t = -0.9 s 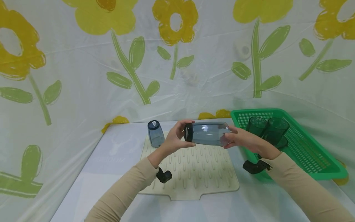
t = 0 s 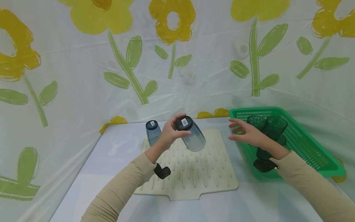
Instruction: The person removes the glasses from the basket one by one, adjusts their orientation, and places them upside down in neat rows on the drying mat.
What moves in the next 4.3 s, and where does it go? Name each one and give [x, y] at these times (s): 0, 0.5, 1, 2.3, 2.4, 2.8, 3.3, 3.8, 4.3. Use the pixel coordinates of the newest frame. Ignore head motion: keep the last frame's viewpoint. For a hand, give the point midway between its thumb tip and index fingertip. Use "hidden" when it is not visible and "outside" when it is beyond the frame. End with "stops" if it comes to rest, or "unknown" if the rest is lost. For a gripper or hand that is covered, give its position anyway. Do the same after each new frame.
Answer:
blue-gray translucent glass: [191, 134] [187, 132] [186, 131] [181, 131] [181, 131] [181, 132] stops
left hand: [187, 124] [185, 122] [185, 121] [182, 121] [181, 121] [181, 122] stops
right hand: [229, 128] [248, 129] [264, 131] [269, 137] stops

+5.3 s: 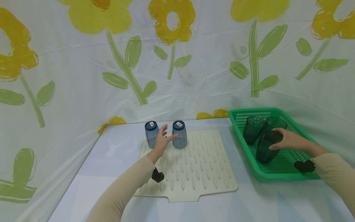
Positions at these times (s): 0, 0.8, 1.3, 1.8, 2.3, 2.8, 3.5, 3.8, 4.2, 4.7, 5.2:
blue-gray translucent glass: [268, 147] [270, 139] [269, 134] [258, 130] [246, 130] [234, 132] [219, 139] [215, 141] [212, 143] [208, 144] [205, 146]
left hand: [171, 130] [167, 133] [171, 134] [174, 133] [179, 135] [188, 139] [195, 144] [197, 147] [199, 150] [198, 151] [195, 152]
right hand: [271, 138] [273, 129] [271, 124] [265, 118] [257, 119] [247, 122] [231, 130] [225, 133] [221, 136] [218, 137] [216, 139]

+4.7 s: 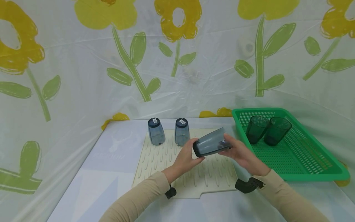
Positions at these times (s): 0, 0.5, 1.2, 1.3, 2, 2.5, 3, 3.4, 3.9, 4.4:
blue-gray translucent glass: [211, 143] [208, 144] [209, 143] [209, 143] [210, 140] [212, 137] [213, 134] [212, 130] [209, 128] [210, 128]
left hand: [201, 149] [198, 150] [197, 147] [197, 147] [196, 138] [198, 127] [202, 123] [207, 119] [207, 118] [211, 119]
right hand: [222, 135] [219, 137] [222, 137] [223, 138] [222, 140] [226, 139] [224, 140] [226, 136] [242, 128] [248, 123]

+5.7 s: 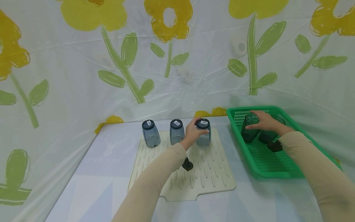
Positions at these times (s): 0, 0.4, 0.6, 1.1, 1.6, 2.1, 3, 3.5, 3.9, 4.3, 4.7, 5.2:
blue-gray translucent glass: [250, 128] [250, 128] [250, 128] [250, 128] [250, 128] [250, 128] [250, 128] [249, 129] [250, 128] [251, 125] [253, 123] [256, 121]
left hand: [205, 124] [205, 125] [206, 125] [205, 126] [206, 126] [205, 126] [205, 125] [204, 126] [203, 126] [201, 127] [198, 129] [197, 131]
right hand: [248, 120] [248, 120] [248, 121] [249, 121] [248, 121] [250, 120] [251, 121] [251, 122] [253, 119] [255, 115] [259, 111] [263, 109]

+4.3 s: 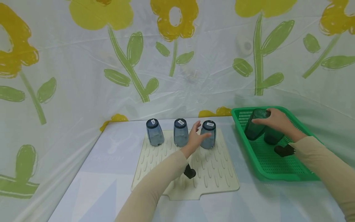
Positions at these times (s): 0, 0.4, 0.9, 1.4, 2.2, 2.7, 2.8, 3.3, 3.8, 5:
blue-gray translucent glass: [257, 125] [259, 122] [262, 120] [256, 123] [240, 135] [231, 143] [230, 144] [226, 148] [222, 148] [216, 149]
left hand: [205, 126] [202, 128] [201, 130] [206, 135] [213, 145] [216, 151] [217, 152] [214, 154] [210, 153] [198, 141]
right hand: [261, 115] [265, 111] [269, 109] [267, 111] [253, 122] [244, 132] [242, 134] [240, 138] [235, 142] [227, 149]

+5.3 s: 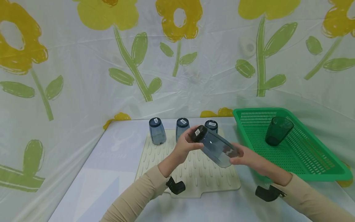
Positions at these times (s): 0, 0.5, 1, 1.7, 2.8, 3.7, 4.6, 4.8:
blue-gray translucent glass: [215, 147] [212, 146] [208, 146] [194, 140] [167, 142] [158, 149] [153, 153] [153, 153]
left hand: [202, 136] [204, 131] [206, 130] [194, 126] [166, 130] [154, 139] [151, 144] [151, 144]
right hand: [226, 151] [217, 156] [209, 157] [220, 149] [255, 129] [277, 125] [280, 125] [281, 124]

